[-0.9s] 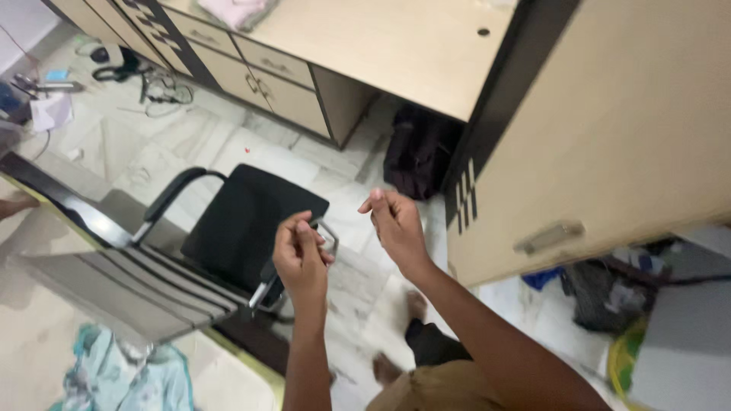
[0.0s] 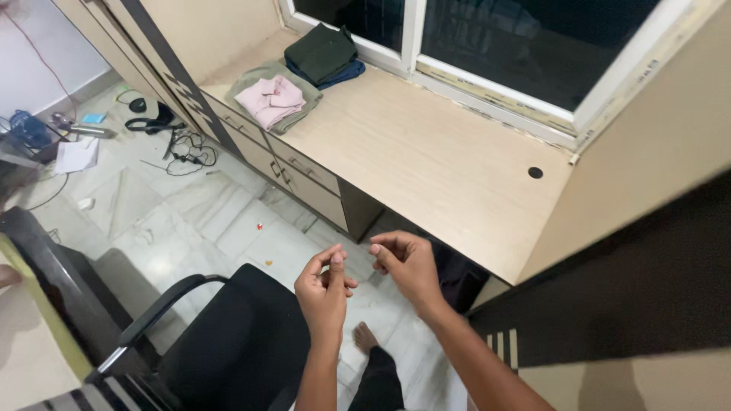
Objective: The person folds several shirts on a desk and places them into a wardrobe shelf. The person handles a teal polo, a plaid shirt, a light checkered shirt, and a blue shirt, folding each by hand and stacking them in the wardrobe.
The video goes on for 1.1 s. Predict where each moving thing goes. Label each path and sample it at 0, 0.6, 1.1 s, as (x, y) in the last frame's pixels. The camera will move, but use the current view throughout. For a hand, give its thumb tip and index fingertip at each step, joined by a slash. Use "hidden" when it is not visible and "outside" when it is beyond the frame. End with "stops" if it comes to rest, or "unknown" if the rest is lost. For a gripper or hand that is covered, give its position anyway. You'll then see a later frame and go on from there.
left hand: (340, 251)/(342, 245) (282, 149)/(298, 168) (256, 114)/(255, 112)
right hand: (372, 246)/(370, 245) (324, 144)/(321, 162) (274, 108)/(274, 114)

